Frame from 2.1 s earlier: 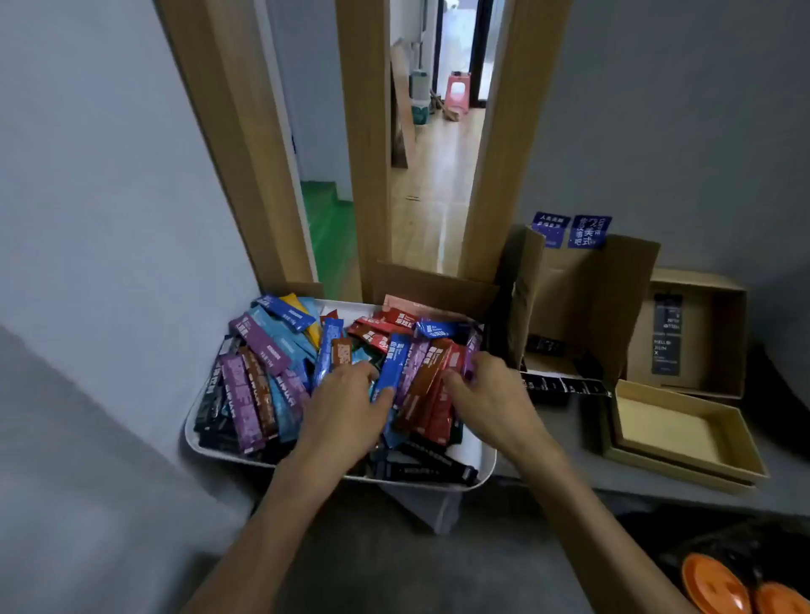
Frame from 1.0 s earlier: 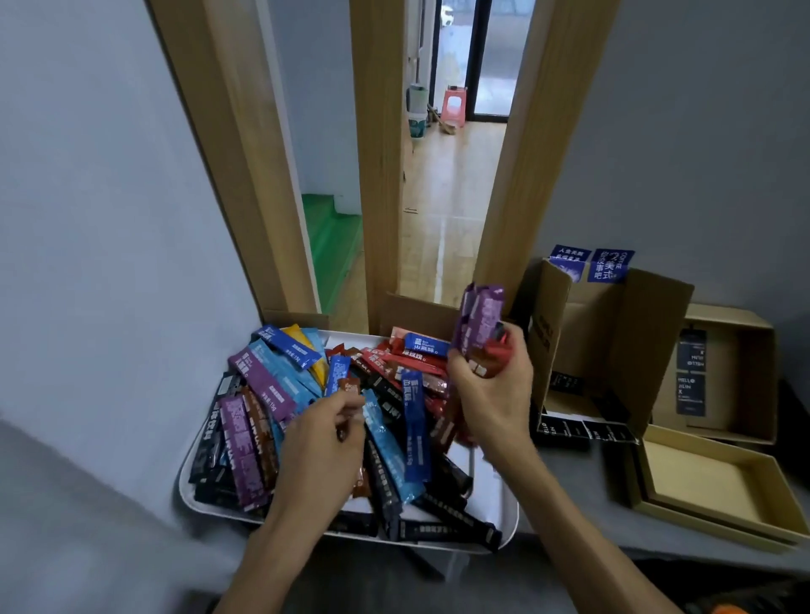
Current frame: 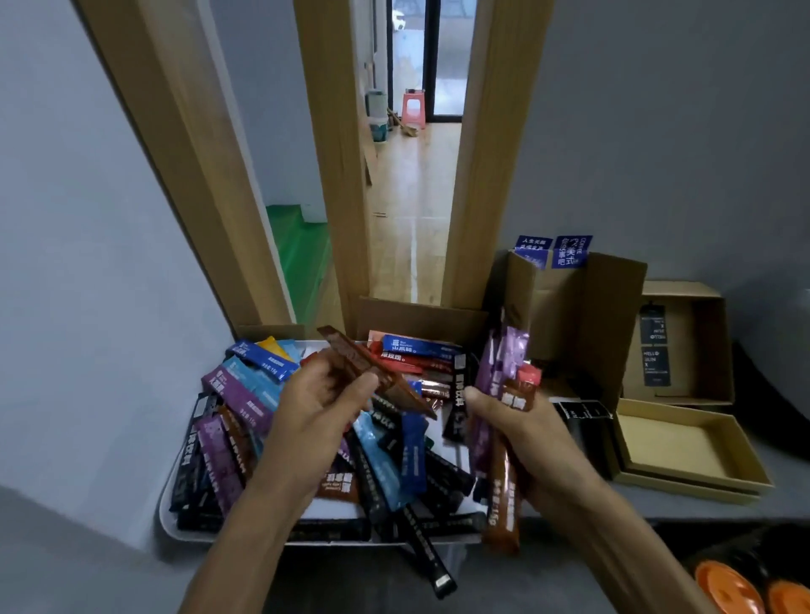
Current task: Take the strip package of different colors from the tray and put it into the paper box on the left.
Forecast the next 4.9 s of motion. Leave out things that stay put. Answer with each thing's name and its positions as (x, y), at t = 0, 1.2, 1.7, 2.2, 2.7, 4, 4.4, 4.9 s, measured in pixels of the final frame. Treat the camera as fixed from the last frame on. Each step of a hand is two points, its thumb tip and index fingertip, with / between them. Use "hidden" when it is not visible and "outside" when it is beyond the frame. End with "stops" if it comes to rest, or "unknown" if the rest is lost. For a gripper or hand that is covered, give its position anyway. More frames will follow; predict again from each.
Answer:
brown strip package: (377, 372) (626, 349) (577, 318) (618, 321) stops
brown strip package: (506, 468) (693, 439) (698, 413) (705, 399) (668, 368) (572, 308) (631, 310) (631, 310)
purple strip package: (510, 361) (700, 345) (720, 334) (757, 338) (740, 370) (697, 420) (687, 374) (674, 385)
purple strip package: (485, 392) (665, 372) (680, 354) (703, 365) (690, 404) (739, 347) (713, 400) (748, 412)
purple strip package: hidden hidden hidden hidden hidden (764, 346) (777, 338) (760, 370)
green strip package: hidden hidden hidden hidden (696, 428) (765, 359) (733, 405) (772, 451)
red strip package: (529, 377) (720, 361) (738, 352) (733, 400) (735, 412) (745, 417) (758, 414) (792, 466)
left hand: (374, 378)/(379, 364) (575, 331)/(564, 302) (570, 334)/(571, 315) (607, 349)/(606, 355) (600, 366)/(613, 370) (580, 314)/(565, 297) (632, 382)/(653, 373) (578, 342)/(605, 323)
right hand: (463, 397)/(467, 397) (648, 377)/(660, 357) (667, 357)/(676, 342) (708, 339)/(697, 340) (719, 348)/(699, 352) (730, 353)/(704, 367) (742, 346)/(705, 357) (766, 419)/(690, 417)

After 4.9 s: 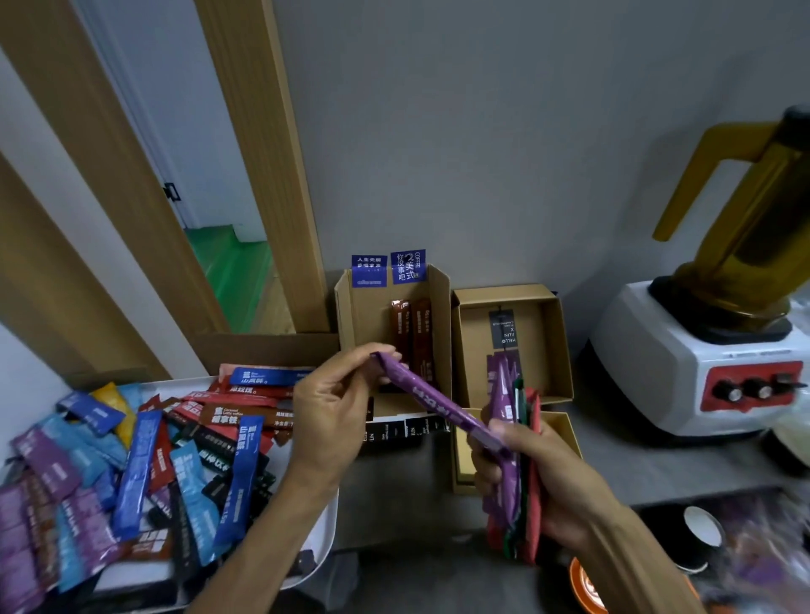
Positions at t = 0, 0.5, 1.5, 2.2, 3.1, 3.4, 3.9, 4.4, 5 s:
purple strip package: (440, 404) (419, 392) (387, 325) stops
purple strip package: (502, 424) (477, 424) (525, 420) (527, 430) (463, 439) (420, 353) (401, 318) (437, 353) (382, 314)
purple strip package: (514, 380) (490, 395) (522, 395) (531, 371) (491, 406) (532, 390) (538, 399) (542, 401) (537, 407)
green strip package: (519, 462) (498, 438) (522, 442) (520, 442) (509, 468) (529, 436) (536, 457) stops
red strip package: (533, 475) (515, 451) (539, 460) (539, 455) (530, 473) (548, 443) (556, 462) (558, 464) (554, 469)
left hand: (371, 365)/(390, 344) (406, 376)/(387, 334) (393, 369)/(373, 323) (431, 351)/(432, 349) (441, 393)/(459, 363) (406, 362)/(406, 362) (387, 364)/(378, 339) (414, 380)/(411, 349) (380, 328)/(377, 325)
right hand: (490, 435)/(476, 430) (449, 436)/(465, 408) (480, 432)/(497, 415) (496, 401)/(501, 393) (470, 442)/(473, 422) (507, 389)/(501, 379) (513, 410)/(500, 405) (521, 406)/(510, 416) (521, 412)/(506, 415)

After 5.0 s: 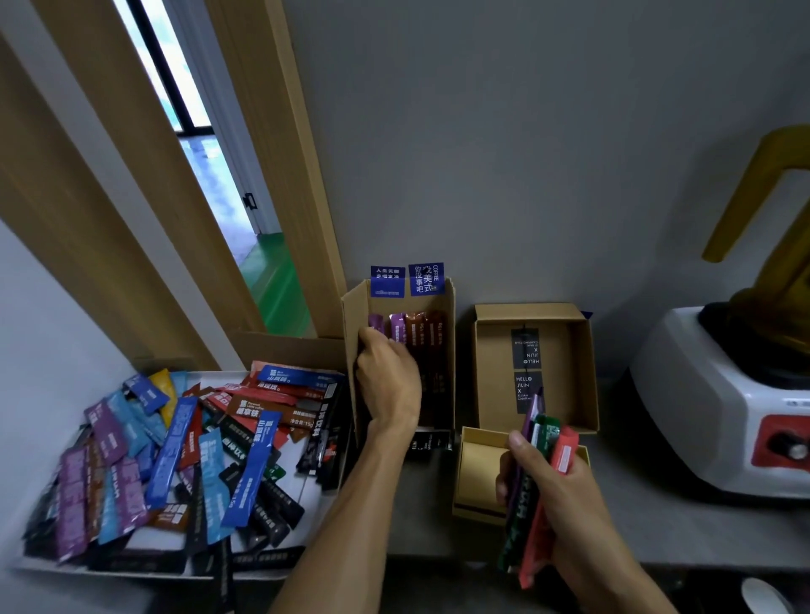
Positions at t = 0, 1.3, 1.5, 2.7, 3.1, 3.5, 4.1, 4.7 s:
purple strip package: (376, 327) (315, 343) stops
purple strip package: (525, 437) (429, 386) (431, 379) (436, 349) stops
green strip package: (528, 494) (484, 489) (492, 472) (506, 476) (508, 436) (451, 403) (400, 346) (422, 359)
red strip package: (547, 506) (499, 496) (502, 485) (525, 490) (526, 457) (499, 461) (508, 488) (510, 490)
red strip package: hidden hidden hidden hidden (571, 447) (529, 471) (540, 468) (536, 487)
left hand: (392, 338)/(389, 336) (396, 350)/(416, 345) (369, 336)/(400, 323) (430, 362)/(431, 343) (459, 463)/(465, 473) (392, 404)/(407, 376) (401, 337)/(400, 300) (418, 375)/(421, 318)
right hand: (514, 440)/(506, 441) (475, 432)/(472, 422) (474, 427)/(488, 415) (530, 424)/(514, 423) (545, 391)/(523, 388) (489, 417)/(487, 400) (490, 438)/(485, 419) (508, 424)/(497, 440)

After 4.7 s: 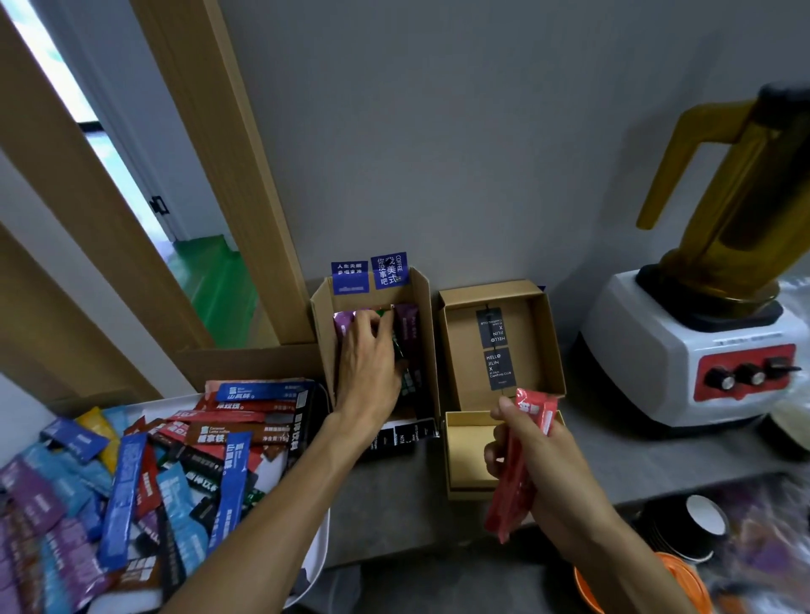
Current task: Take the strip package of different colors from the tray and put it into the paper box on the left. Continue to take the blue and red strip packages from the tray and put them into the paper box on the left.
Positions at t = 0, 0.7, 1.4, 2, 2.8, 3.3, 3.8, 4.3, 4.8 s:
red strip package: (516, 463) (512, 422) (394, 384) (376, 326) (373, 344) stops
red strip package: (532, 456) (538, 444) (487, 482) (510, 491) (493, 415) (384, 409) (343, 357) (347, 356) (351, 352)
blue strip package: (230, 491) (230, 491) (230, 491) (230, 491) (230, 491) (230, 491) (230, 491) (205, 497) (184, 502)
left hand: (394, 368)/(390, 311) (446, 413)/(449, 409) (368, 345)/(371, 337) (373, 344)/(368, 300) (421, 419)/(432, 420) (348, 377)/(352, 378) (327, 363)/(326, 361) (282, 388)/(290, 386) (189, 516)/(157, 513)
right hand: (498, 401)/(486, 419) (518, 383)/(501, 368) (437, 428)/(434, 422) (468, 427)/(462, 439) (505, 385)/(472, 405) (399, 426)/(394, 422) (359, 372)/(356, 356) (353, 378)/(350, 374) (205, 490)/(229, 454)

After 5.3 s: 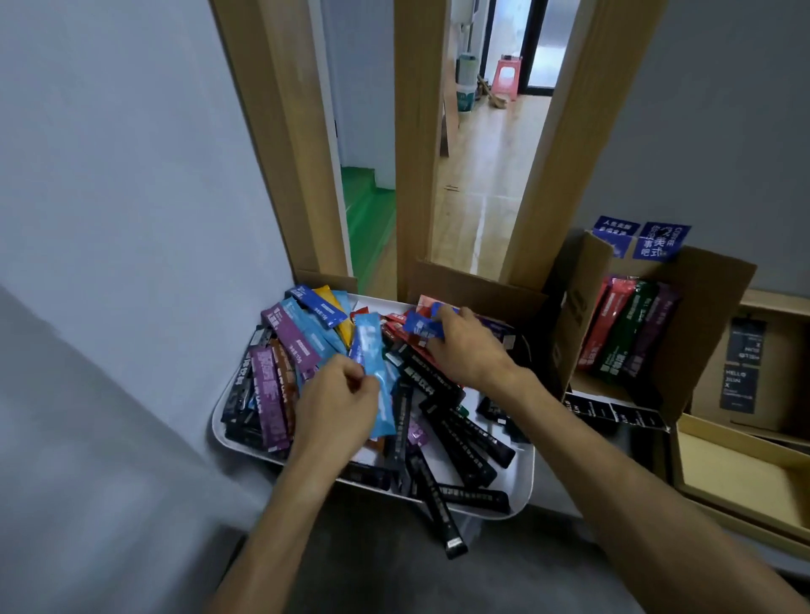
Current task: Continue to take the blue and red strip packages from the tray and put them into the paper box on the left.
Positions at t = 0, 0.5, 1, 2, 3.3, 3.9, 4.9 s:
blue strip package: (356, 382) (351, 404) (304, 353) (268, 344) (780, 398) outside (700, 335)
light blue strip package: (373, 371) (360, 328) (257, 293) (217, 314) (661, 340) (768, 392) (664, 311)
blue strip package: (424, 327) (426, 312) (363, 273) (336, 274) outside outside outside
bunch of red, blue and brown strip packages: hidden hidden (373, 289) (342, 292) outside outside outside
left hand: (374, 373)/(371, 377) (360, 346)/(342, 337) (278, 312)/(280, 321) (256, 322)/(256, 331) (719, 348)/(704, 354) (764, 419)/(762, 391) (679, 329)/(666, 322)
right hand: (427, 344)/(439, 326) (413, 329)/(436, 337) (357, 298)/(371, 300) (334, 308)/(351, 305) (779, 442)/(778, 430) outside/(808, 406) outside/(806, 423)

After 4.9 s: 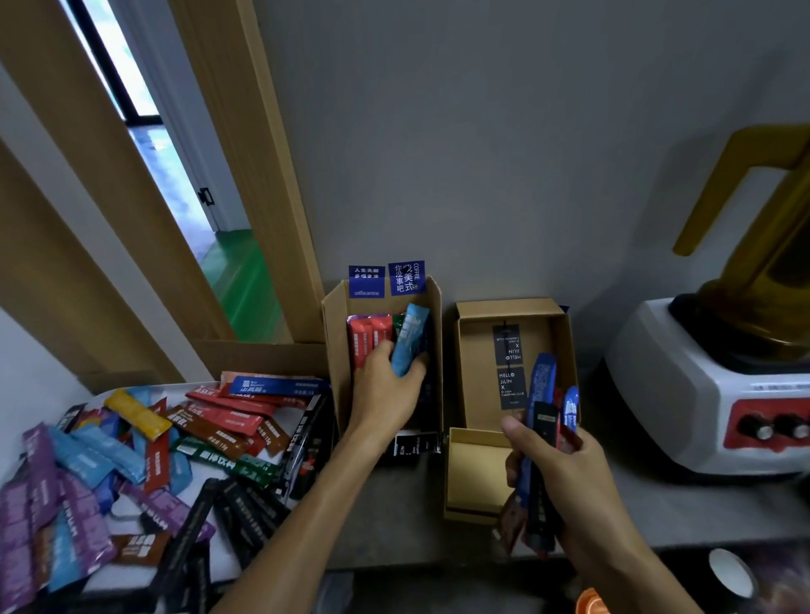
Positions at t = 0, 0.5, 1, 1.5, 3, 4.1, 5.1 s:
light blue strip package: (408, 342) (426, 386) (396, 369) hidden (350, 378) stops
blue strip package: (538, 411) (509, 344) (504, 404) (515, 423) (426, 410) (393, 361) (393, 361)
black strip package: (543, 476) (519, 395) (515, 464) (522, 489) (513, 476) (538, 464) (497, 494)
bunch of red, blue and brown strip packages: (563, 424) (540, 351) (531, 418) (542, 439) (527, 437) (535, 497) (649, 531)
left hand: (424, 354)/(416, 349) (407, 404)/(411, 390) (400, 329)/(399, 312) (368, 352)/(378, 317) (421, 410)/(429, 389) (427, 389)/(425, 399) (474, 476)/(479, 471)
right hand: (506, 423)/(508, 419) (479, 356)/(485, 345) (478, 416)/(483, 405) (485, 439)/(491, 425) (476, 423)/(480, 408) (545, 404)/(523, 431) (644, 441)/(649, 470)

